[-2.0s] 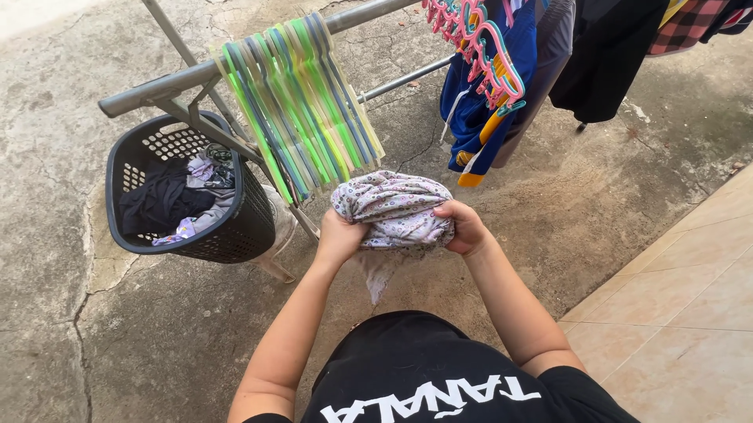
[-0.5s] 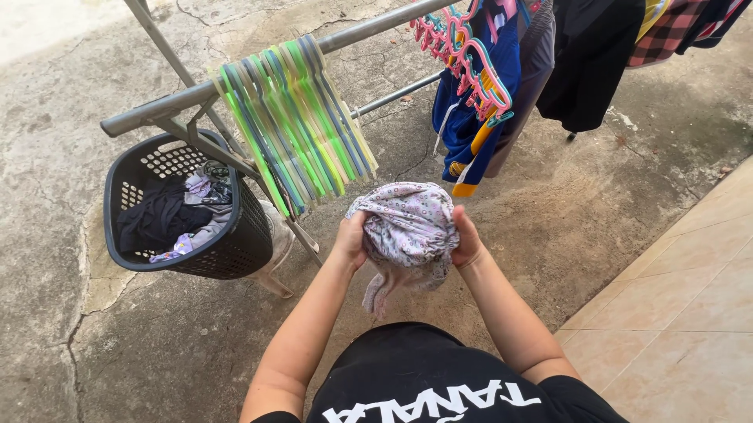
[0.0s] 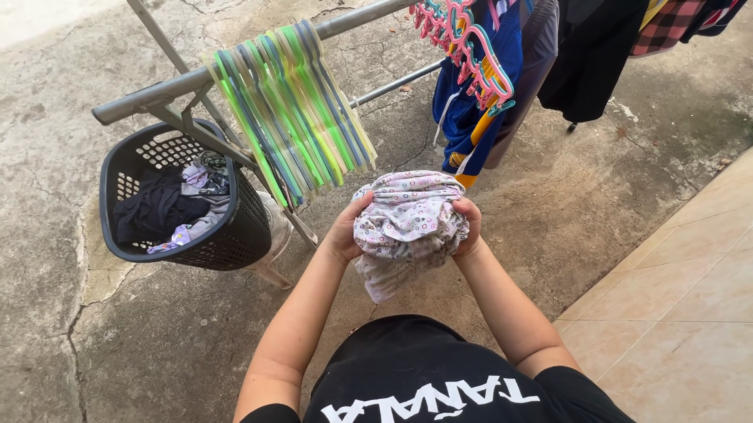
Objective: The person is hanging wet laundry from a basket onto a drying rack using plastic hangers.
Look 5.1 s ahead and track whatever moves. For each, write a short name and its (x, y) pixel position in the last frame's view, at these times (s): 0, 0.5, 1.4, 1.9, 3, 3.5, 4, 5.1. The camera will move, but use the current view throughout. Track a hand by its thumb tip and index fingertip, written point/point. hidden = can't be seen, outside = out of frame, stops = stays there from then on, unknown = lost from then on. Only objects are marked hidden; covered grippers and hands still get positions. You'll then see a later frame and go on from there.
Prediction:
lilac floral shorts: (407, 223) (394, 221) (397, 220) (408, 211) (389, 219) (381, 233) (381, 238) (426, 230)
left hand: (371, 194)/(396, 196) (329, 218)/(336, 217) (375, 188)/(376, 169) (383, 210)/(389, 192) (336, 203)/(331, 208) (313, 235)/(322, 228) (309, 253)/(321, 247) (280, 250)/(229, 215)
right hand: (445, 199)/(415, 185) (435, 191)/(418, 187) (430, 225)/(422, 209) (442, 193)/(453, 183) (428, 198)/(425, 182) (466, 185)/(450, 153) (462, 178)/(443, 162) (450, 183)/(434, 176)

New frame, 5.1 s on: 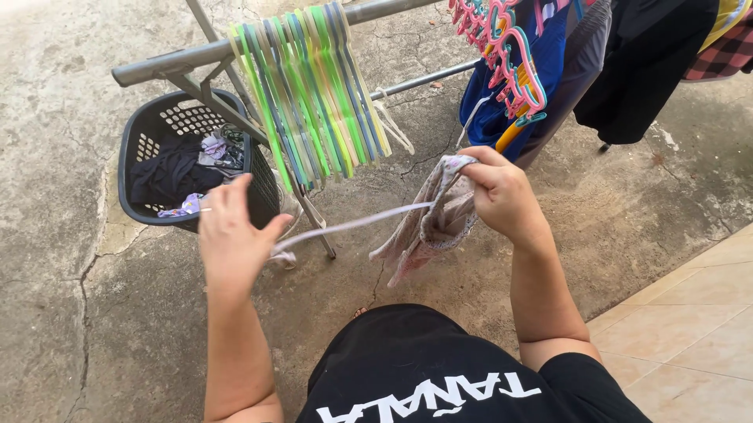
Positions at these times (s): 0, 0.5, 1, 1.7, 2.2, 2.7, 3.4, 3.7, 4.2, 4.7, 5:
lilac floral shorts: (438, 217) (395, 251) (381, 228) (407, 228) (413, 221) (420, 208) (407, 219) (423, 216) (462, 205) (547, 212) (664, 220)
pale yellow plastic hanger: (367, 88) (367, 88) (367, 88) (367, 88) (412, 84) (554, 99) (440, 169) (452, 162) (535, 128) (701, 136) outside
left hand: (290, 218)/(244, 176) (406, 212)/(443, 164) (302, 210)/(316, 200) (389, 218)/(397, 191) (395, 217)/(402, 188) (412, 181)/(421, 161) (313, 200)/(329, 172) (349, 188)/(369, 154) (427, 174)/(411, 171) (533, 156)/(520, 150) (648, 151)/(647, 137)
right hand: (468, 173)/(453, 163) (423, 202)/(414, 199) (483, 183)/(469, 180) (384, 138)/(377, 127) (391, 110)/(387, 111) (499, 198)/(495, 187) (483, 181)/(479, 179) (481, 183)/(474, 175) (556, 177)/(559, 152) (666, 214)/(684, 185) outside

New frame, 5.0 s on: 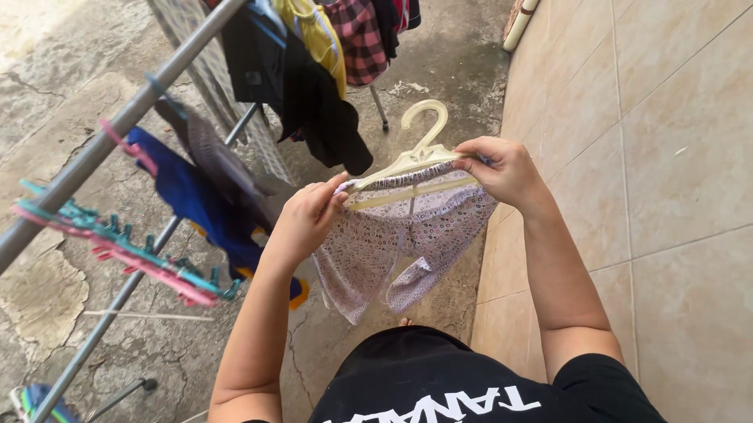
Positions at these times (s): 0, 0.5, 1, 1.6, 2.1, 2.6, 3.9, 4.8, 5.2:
lilac floral shorts: (406, 235) (461, 133) (439, 134) (432, 32) outside outside outside outside (69, 18)
pale yellow plastic hanger: (414, 168) (490, 54) (468, 58) outside outside outside outside outside (27, 3)
left hand: (347, 197)/(342, 181) (396, 93)/(374, 57) (379, 97)/(376, 87) (359, 28)/(355, 32) outside outside outside outside (80, 28)/(90, 33)
right hand: (460, 162)/(458, 152) (519, 77)/(522, 65) (502, 81)/(508, 71) outside outside outside outside outside (11, 5)/(10, 19)

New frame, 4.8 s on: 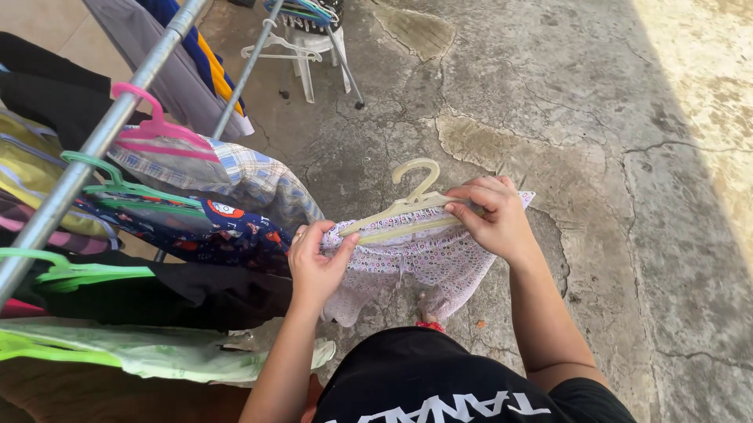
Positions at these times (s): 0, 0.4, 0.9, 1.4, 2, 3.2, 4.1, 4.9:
lilac floral shorts: (409, 256) (395, 220) (358, 171) (273, 171) (277, 245) stops
pale yellow plastic hanger: (408, 211) (382, 174) (311, 120) (229, 138) (233, 220) hidden hidden hidden
left hand: (356, 234)/(333, 228) (340, 189)/(320, 182) (340, 197)/(288, 192) (331, 190)/(278, 197) (370, 297)/(335, 306) outside outside outside
right hand: (447, 208)/(449, 198) (420, 179)/(413, 168) (352, 133)/(326, 114) (270, 157)/(237, 138) (363, 292)/(343, 302) outside outside outside

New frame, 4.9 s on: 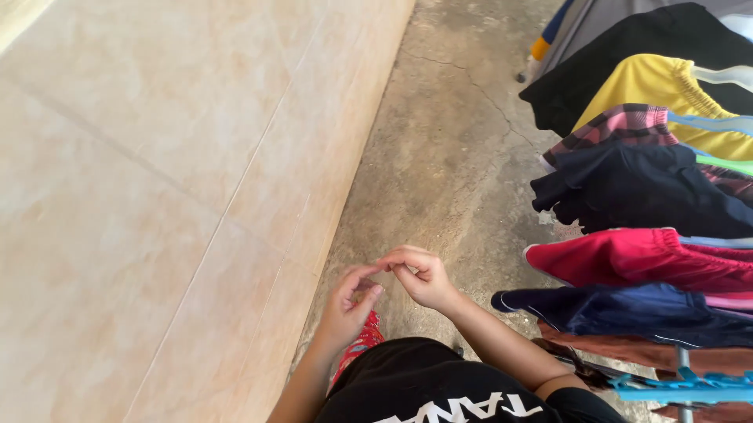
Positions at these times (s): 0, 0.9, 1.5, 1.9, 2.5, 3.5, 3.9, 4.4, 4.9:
left hand: (380, 289)/(380, 270) (392, 52)/(400, 46) outside outside outside outside outside outside outside
right hand: (394, 260)/(383, 261) (421, 42)/(413, 38) outside outside outside outside outside outside outside

